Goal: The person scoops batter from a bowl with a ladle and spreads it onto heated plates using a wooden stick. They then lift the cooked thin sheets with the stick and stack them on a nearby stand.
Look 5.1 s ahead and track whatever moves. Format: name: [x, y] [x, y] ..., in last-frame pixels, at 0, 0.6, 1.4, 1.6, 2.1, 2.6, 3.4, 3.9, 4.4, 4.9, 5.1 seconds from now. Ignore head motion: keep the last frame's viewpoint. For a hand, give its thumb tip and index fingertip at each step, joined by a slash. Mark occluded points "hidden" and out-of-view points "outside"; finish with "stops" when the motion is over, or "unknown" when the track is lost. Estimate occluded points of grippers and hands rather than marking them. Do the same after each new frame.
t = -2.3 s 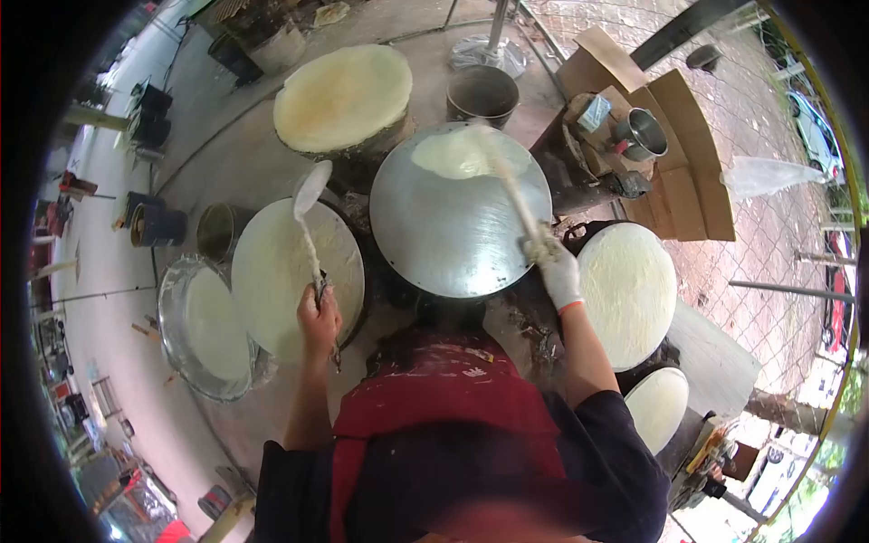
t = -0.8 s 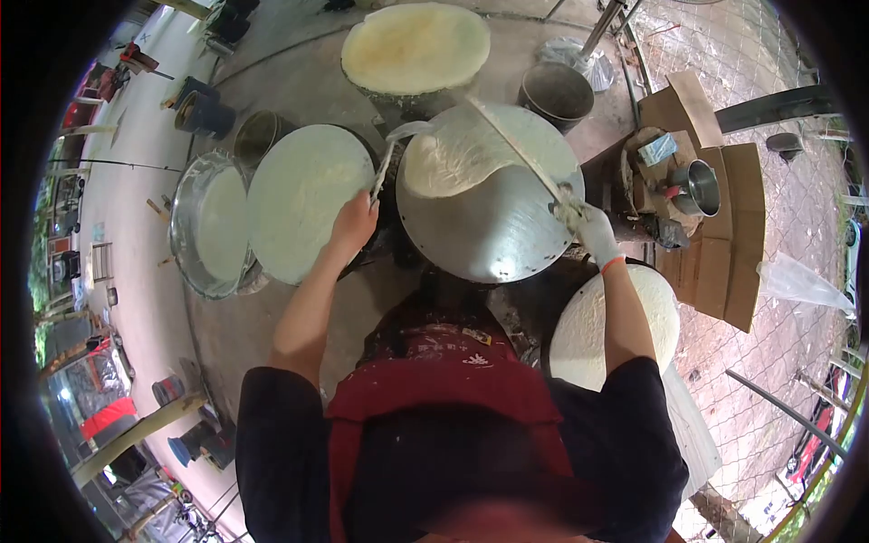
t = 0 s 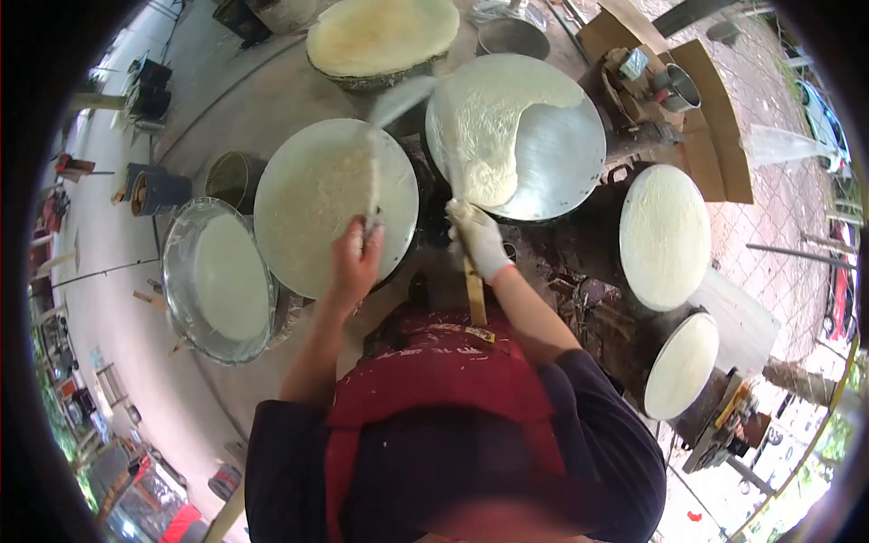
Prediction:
metal ladle: [375, 176] [336, 240] [444, 233] [444, 243] [474, 219] [500, 164] [489, 159] [619, 310] [660, 480] [675, 474] [679, 473]
long flat wooden stick: [463, 217] [531, 201] [586, 173] [594, 116] [598, 198] [605, 176] [546, 226] [622, 413] [614, 470] [661, 515] [642, 523]
thin round pale sheet: hidden hidden hidden hidden hidden hidden [614, 479] [614, 479] [617, 489] [640, 509] [654, 527]
left hand: [379, 227]/[373, 234] [353, 268]/[359, 278] [464, 264]/[463, 283] [470, 276]/[472, 294] [494, 250]/[493, 267] [512, 182]/[503, 199] [478, 157]/[476, 165] [602, 297]/[607, 320] [659, 477]/[653, 489] [677, 470]/[668, 481] [680, 470]/[671, 477]
right hand: [452, 210]/[451, 216] [532, 232]/[535, 241] [603, 207]/[614, 191] [607, 124]/[611, 122] [609, 220]/[596, 226] [619, 207]/[608, 203] [542, 250]/[529, 263] [594, 423]/[606, 426] [599, 475]/[612, 479] [645, 525]/[651, 521] outside

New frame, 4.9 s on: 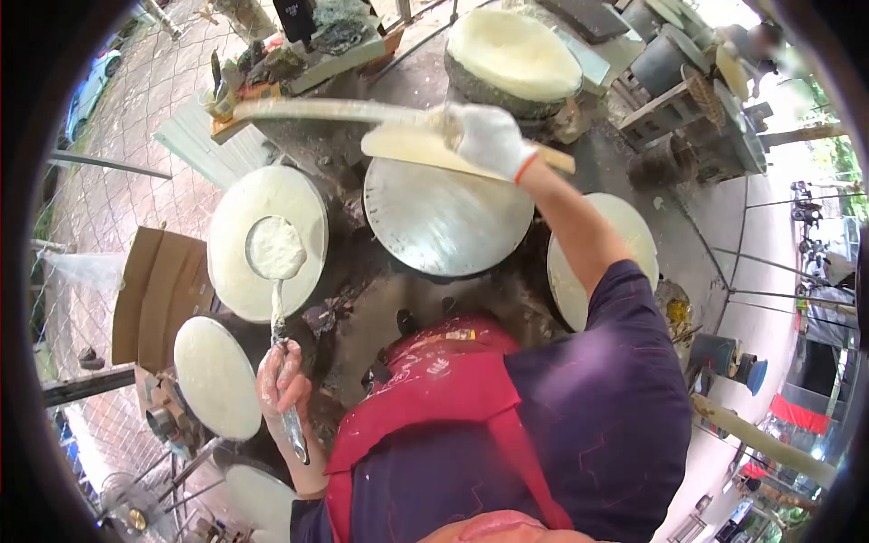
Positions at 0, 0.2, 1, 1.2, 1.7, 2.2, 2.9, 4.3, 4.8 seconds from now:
metal ladle: [278, 326] [278, 291] [406, 170] [447, 153] [465, 176] [350, 167] [325, 228] [343, 236] [368, 271]
long flat wooden stick: [407, 118] [473, 99] [579, 83] [598, 62] [529, 199] [505, 215] [493, 204] [479, 202] [480, 228]
thin round pale sheet: [441, 149] [478, 49] [512, 56] stops
left hand: [269, 351]/[290, 348] [270, 313]/[290, 312] [400, 201]/[424, 207] [447, 176]/[461, 191] [457, 200]/[446, 192] [350, 198]/[352, 199] [331, 264]/[331, 266] [356, 261]/[351, 265] [364, 309]/[356, 305]
right hand: [451, 133]/[437, 121] outside [573, 64]/[580, 67] [593, 70]/[609, 70] [533, 245]/[543, 227] [503, 238]/[506, 228] [502, 225]/[501, 215] [514, 209]/[505, 203] [516, 238]/[508, 237]

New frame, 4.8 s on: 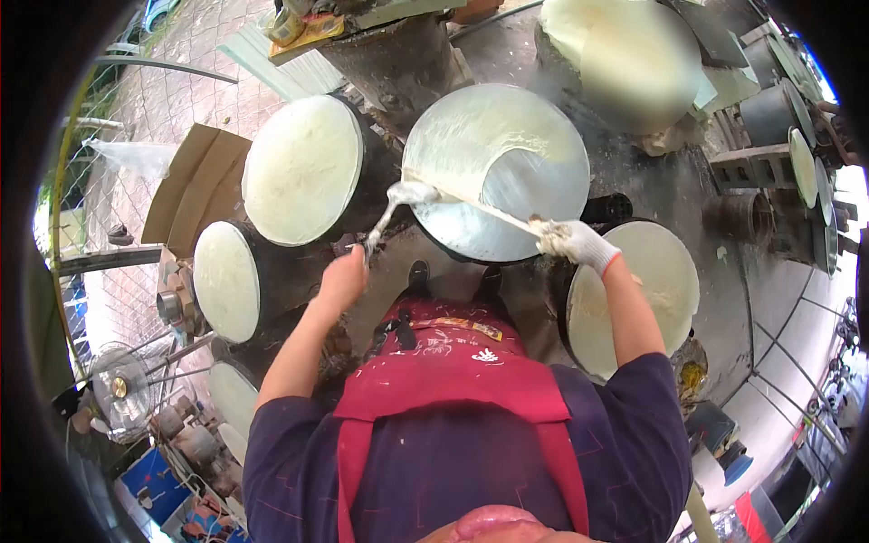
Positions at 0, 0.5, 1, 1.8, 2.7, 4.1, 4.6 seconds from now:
metal ladle: [380, 228] [310, 208] [291, 249] [361, 257] [403, 259] [431, 225] [370, 225]
long flat wooden stick: [509, 220] [402, 227] [445, 245] [530, 249] [556, 256] [478, 274] [497, 286]
left hand: [365, 264]/[358, 258] [308, 255]/[307, 252] [300, 280]/[299, 287] [371, 296]/[370, 302] [412, 296]/[406, 306] [440, 231]/[435, 234] [340, 236]/[356, 252]
right hand: [543, 244]/[537, 239] [397, 243]/[395, 248] [446, 274]/[456, 281] [534, 278]/[552, 270] [557, 278]/[552, 269] [471, 305]/[472, 294] [491, 327]/[509, 307]

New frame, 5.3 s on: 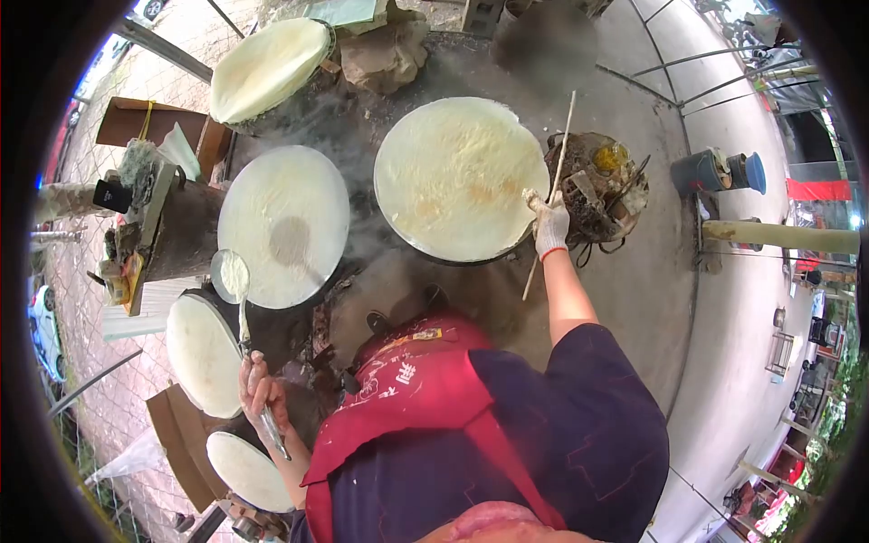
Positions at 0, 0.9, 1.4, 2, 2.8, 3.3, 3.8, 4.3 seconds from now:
metal ladle: [244, 339] [198, 371] [251, 440] [345, 514] [558, 508] [582, 491] outside outside
long flat wooden stick: [553, 193] [202, 4] [227, 118] [256, 111] [496, 492] [555, 468] [560, 512] [494, 449]
thin round sheet with browned spots: [462, 178] [348, 40] [252, 71] [267, 72] stops
left hand: [240, 365]/[253, 358] [201, 389]/[207, 382] [261, 457]/[260, 444] [366, 526]/[357, 518] [565, 504]/[565, 501] [585, 489]/[584, 485] outside outside
right hand: [533, 194]/[539, 192] [206, 7]/outside [244, 98]/[240, 95] [258, 129]/[259, 113] [515, 484]/[497, 485] [557, 464]/[548, 464] [573, 491]/[558, 498] [530, 438]/[509, 427]

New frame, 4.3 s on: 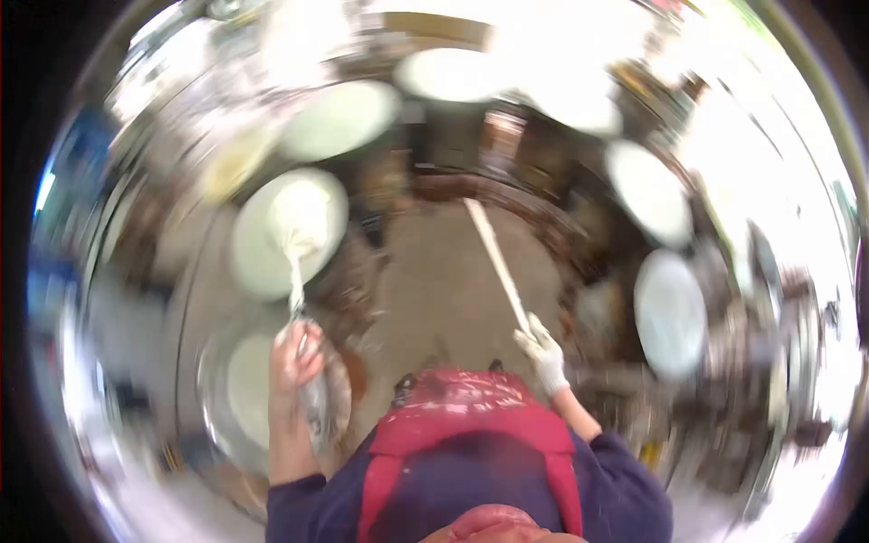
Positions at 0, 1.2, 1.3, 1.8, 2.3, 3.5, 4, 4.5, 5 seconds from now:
metal ladle: [297, 301] [697, 312] [693, 300] [694, 264] [686, 264] [672, 262] [677, 254] [652, 277] [666, 209]
long flat wooden stick: [513, 299] [689, 369] [693, 351] [695, 360] [704, 362] [703, 341] [689, 340] [679, 354] [653, 281]
left hand: [295, 323]/[316, 336] [690, 319]/[687, 313] [685, 306]/[683, 300] [685, 275]/[685, 273] [676, 272]/[677, 274] [666, 272]/[664, 274] [669, 263]/[664, 261] [640, 277]/[637, 270] [652, 216]/[652, 219]
right hand: [522, 338]/[533, 320] [680, 375]/[680, 376] [683, 358]/[682, 358] [691, 368]/[690, 373] [698, 373]/[697, 374] [701, 363]/[698, 358] [694, 367]/[692, 359] [684, 375]/[679, 367] [649, 281]/[645, 279]

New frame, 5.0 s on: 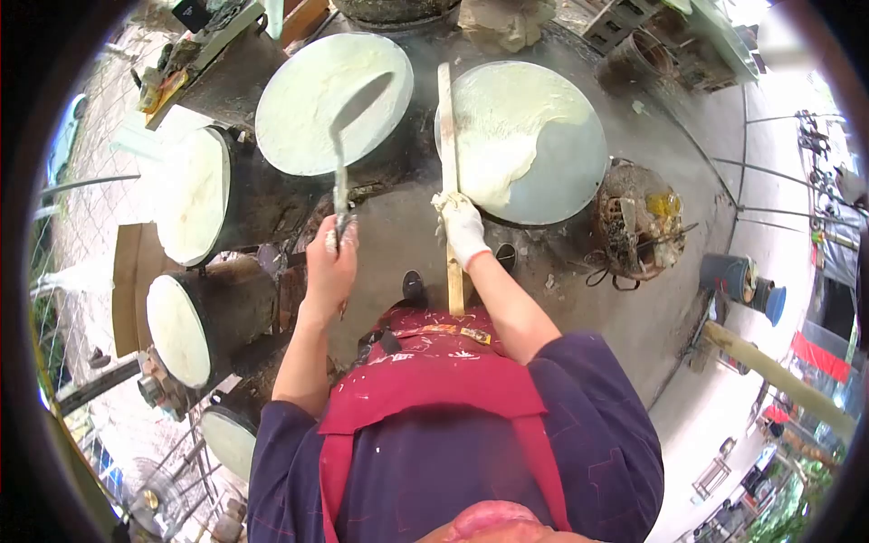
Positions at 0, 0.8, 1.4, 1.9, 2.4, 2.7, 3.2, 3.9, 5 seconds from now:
metal ladle: [341, 187] [369, 245] [448, 228] [461, 226] [544, 110] [549, 145] [531, 184] [242, 251] [189, 447]
long flat wooden stick: [451, 190] [549, 215] [587, 201] [602, 158] [602, 196] [571, 224] [565, 207] [428, 188] [118, 278]
thin round pale sheet: [191, 195] [191, 195] [191, 195] [191, 195] [191, 195] [191, 195] [191, 195] [191, 195] [173, 219]
left hand: [350, 230]/[354, 229] [383, 272]/[386, 279] [462, 263]/[464, 268] [474, 258]/[476, 263] [549, 119]/[546, 128] [552, 159]/[549, 163] [529, 179]/[531, 186] [243, 278]/[262, 280] [200, 460]/[193, 448]
right hand: [448, 202]/[444, 202] [547, 233]/[548, 238] [604, 229]/[605, 217] [612, 188]/[615, 170] [615, 219]/[603, 215] [583, 247]/[573, 243] [580, 248]/[567, 242] [454, 221]/[455, 199] [124, 264]/[128, 256]

